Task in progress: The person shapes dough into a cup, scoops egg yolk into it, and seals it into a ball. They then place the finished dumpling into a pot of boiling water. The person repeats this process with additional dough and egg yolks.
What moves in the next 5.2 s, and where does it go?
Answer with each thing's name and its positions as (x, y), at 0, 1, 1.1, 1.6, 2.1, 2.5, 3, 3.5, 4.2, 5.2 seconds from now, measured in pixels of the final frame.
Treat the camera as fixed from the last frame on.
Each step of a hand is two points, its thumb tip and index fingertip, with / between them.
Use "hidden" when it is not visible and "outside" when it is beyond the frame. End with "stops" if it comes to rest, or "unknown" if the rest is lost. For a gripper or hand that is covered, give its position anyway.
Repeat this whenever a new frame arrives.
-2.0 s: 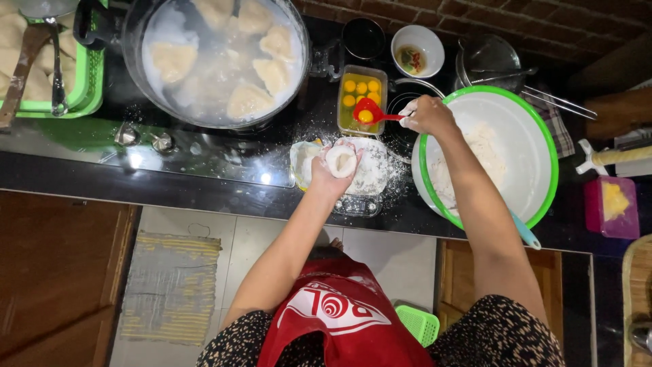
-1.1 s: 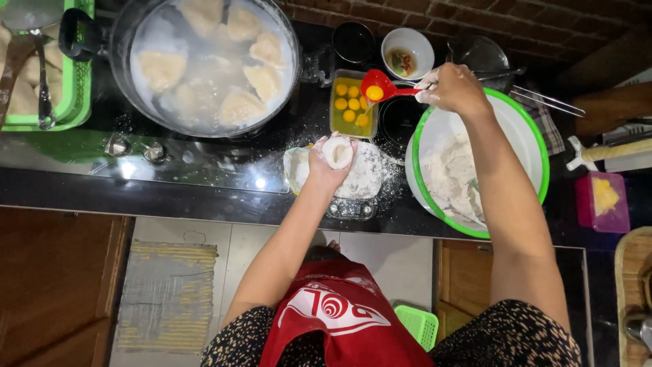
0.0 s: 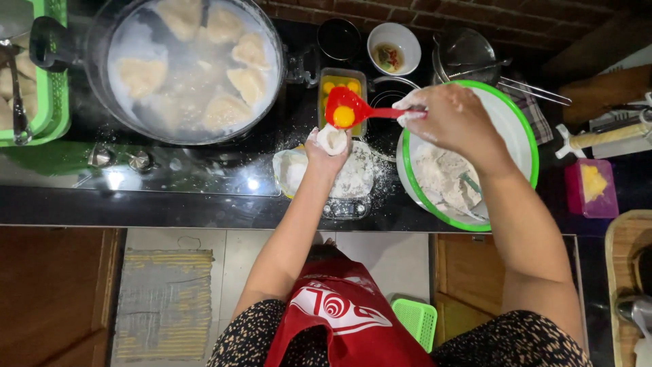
red plastic ladle: (361, 110) (355, 116) (356, 112) (356, 113) (357, 125) stops
white dough dumpling: (332, 140) (328, 143) (328, 144) (325, 152) (324, 164) (327, 170) (332, 175) stops
egg yolk: (344, 116) (329, 143) (329, 145) (326, 153) (324, 165) (328, 171) (333, 177) (334, 178) hidden hidden
left hand: (318, 128)/(333, 121) (314, 133)/(330, 127) (315, 135)/(328, 129) (312, 142)/(325, 135) (311, 152)/(324, 145) (317, 155)/(332, 151) (323, 157)/(336, 158) (322, 158)/(338, 157) (325, 158)/(342, 154) (330, 153)/(344, 153)
right hand: (413, 128)/(406, 118) (398, 135)/(397, 124) (398, 131)/(393, 121) (384, 148)/(382, 136) (379, 159)/(386, 143) (362, 174)/(359, 140) (345, 180)/(340, 162) (347, 179)/(343, 162) (341, 185)/(339, 167) (337, 193)/(336, 180)

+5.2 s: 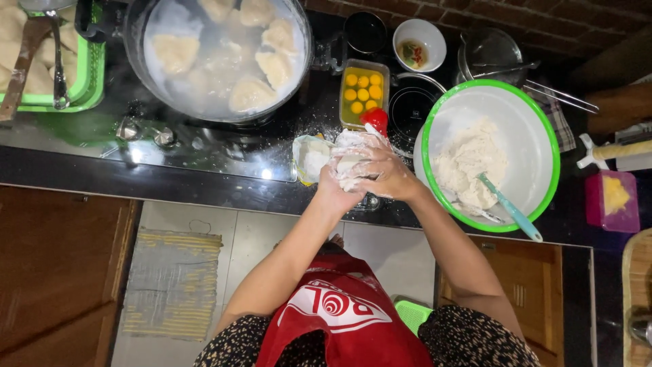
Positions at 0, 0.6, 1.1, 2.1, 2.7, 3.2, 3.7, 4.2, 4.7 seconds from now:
white dough dumpling: (349, 170) (354, 170) (356, 169) (330, 159) (283, 127) (236, 70) (252, 71) stops
left hand: (347, 147)/(361, 148) (347, 149)/(364, 147) (348, 149)/(364, 150) (328, 139)/(339, 143) (272, 111)/(287, 105) (218, 55)/(228, 46) (221, 33)/(221, 19) (346, 120)/(342, 102) (412, 165)/(406, 151)
right hand: (352, 186)/(352, 173) (370, 174)/(370, 159) (373, 172)/(375, 155) (331, 172)/(323, 161) (311, 150)/(308, 132) (347, 143)/(347, 132) (377, 148)/(366, 139) (457, 161)/(463, 148) (492, 217)/(493, 213)

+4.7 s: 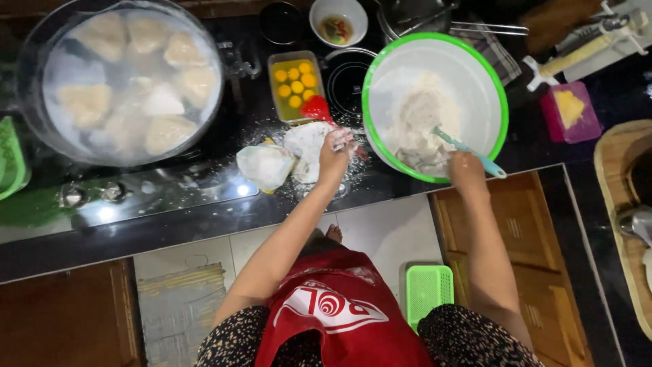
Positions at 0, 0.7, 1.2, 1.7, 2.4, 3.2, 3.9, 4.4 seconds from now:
teal spatula: (469, 152) (456, 153) (473, 141) (481, 121) (488, 125) stops
metal spoon: hidden hidden hidden hidden (431, 148) (430, 161) (417, 161) (422, 153)
floured dough ball: hidden hidden hidden hidden hidden (413, 163) (401, 162) (398, 149)
left hand: (353, 142)/(345, 130) (383, 152)/(357, 134) (382, 153)/(354, 133) (376, 150)/(351, 134) stops
right hand: (453, 165)/(454, 161) (444, 153)/(449, 152) (466, 136)/(468, 141) (478, 114)/(487, 119) (447, 150)/(437, 142) (439, 169)/(437, 160) (431, 164)/(426, 158) (427, 157)/(426, 145)

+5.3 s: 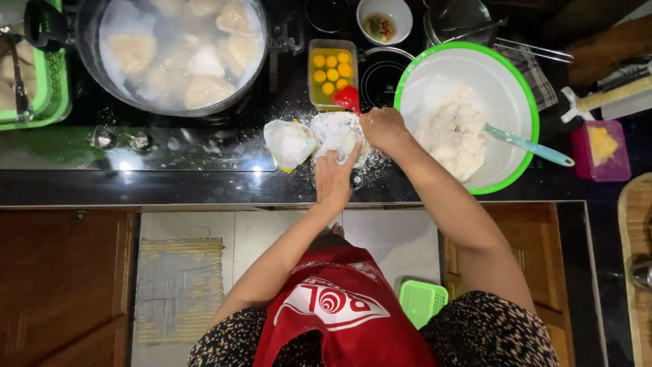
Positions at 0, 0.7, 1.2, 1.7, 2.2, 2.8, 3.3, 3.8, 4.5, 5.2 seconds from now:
metal spoon: hidden (361, 134) (372, 134) (371, 136) (375, 126) (361, 141) (363, 146) (368, 152) (367, 142) (377, 128)
floured dough ball: (344, 143) (346, 140) (334, 141) (333, 142) (334, 140) (336, 143) (334, 145) (332, 144) (331, 146) (336, 140)
left hand: (340, 176)/(358, 145) (340, 166)/(357, 142) (333, 169)/(342, 133) (338, 166)/(349, 125) (329, 177)/(344, 135) (340, 178)/(355, 141) (331, 171)/(349, 143) (337, 173)/(341, 139) (338, 175)/(342, 146) (333, 158)/(353, 126)
right hand: (371, 129)/(372, 135) (378, 132)/(378, 141) (394, 134)/(394, 135) (385, 138)/(382, 133) (394, 127)/(392, 123) (375, 150)/(374, 150) (378, 155)/(379, 155) (388, 157)/(385, 158) (384, 150)/(382, 148) (394, 135)/(395, 125)

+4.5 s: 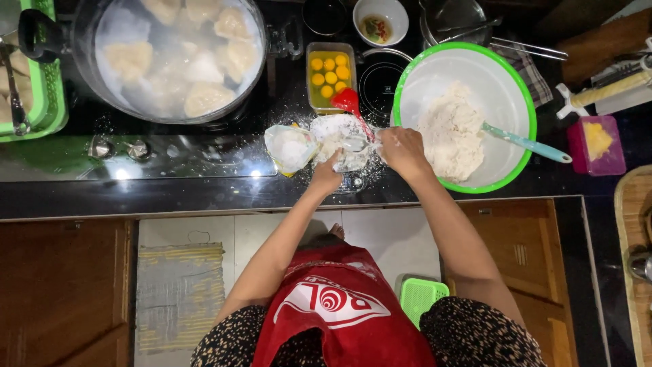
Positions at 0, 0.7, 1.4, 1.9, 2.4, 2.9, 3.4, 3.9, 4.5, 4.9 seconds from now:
metal spoon: (367, 144) (377, 131) (378, 130) (459, 159) (463, 166) stops
left hand: (338, 178)/(341, 149) (334, 161)/(352, 129) (336, 180)/(341, 147) (278, 149)/(266, 121) (276, 151)/(250, 119) (272, 155)/(243, 122) (269, 141)/(245, 113) (273, 141)/(249, 115) (275, 147)/(247, 117) (276, 146)/(247, 118)
right hand: (383, 151)/(381, 150) (393, 137)/(394, 127) (393, 144)/(394, 135) (472, 167)/(478, 165) (339, 145)/(329, 131) (291, 136)/(293, 136) (282, 146)/(282, 142) (309, 136)/(306, 119) (341, 162)/(330, 143) (346, 155)/(339, 141)

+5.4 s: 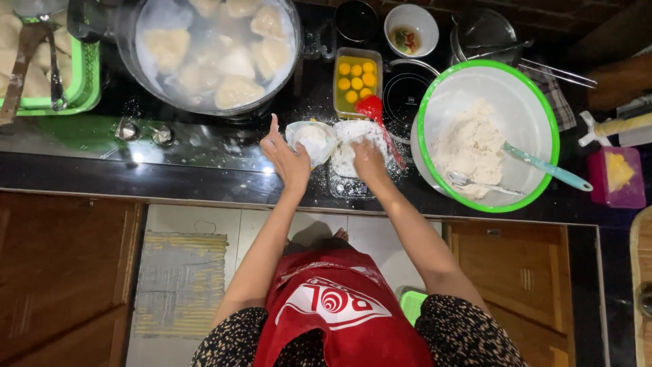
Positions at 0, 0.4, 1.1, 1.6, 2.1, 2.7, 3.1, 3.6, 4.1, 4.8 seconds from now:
floured dough ball: (352, 153) (355, 151) (357, 155) (374, 149) (359, 144) (369, 139) (360, 136) (358, 144) (354, 140) (361, 132)
left hand: (297, 147)/(272, 117) (299, 147)/(275, 117) (305, 144)/(285, 113) (326, 143)/(321, 110) (346, 120)/(367, 117) (363, 119)/(348, 94) (348, 111)/(362, 104) (348, 125)/(362, 123) (350, 115)/(360, 111) (355, 107)/(362, 112)
right hand: (358, 158)/(349, 145) (362, 159)/(357, 138) (354, 167)/(353, 144) (394, 120)/(365, 122) (392, 116)/(370, 112) (370, 124)/(361, 119) (362, 131)/(360, 108) (365, 126)/(366, 110) (384, 117)/(375, 104) (390, 125)/(384, 119)

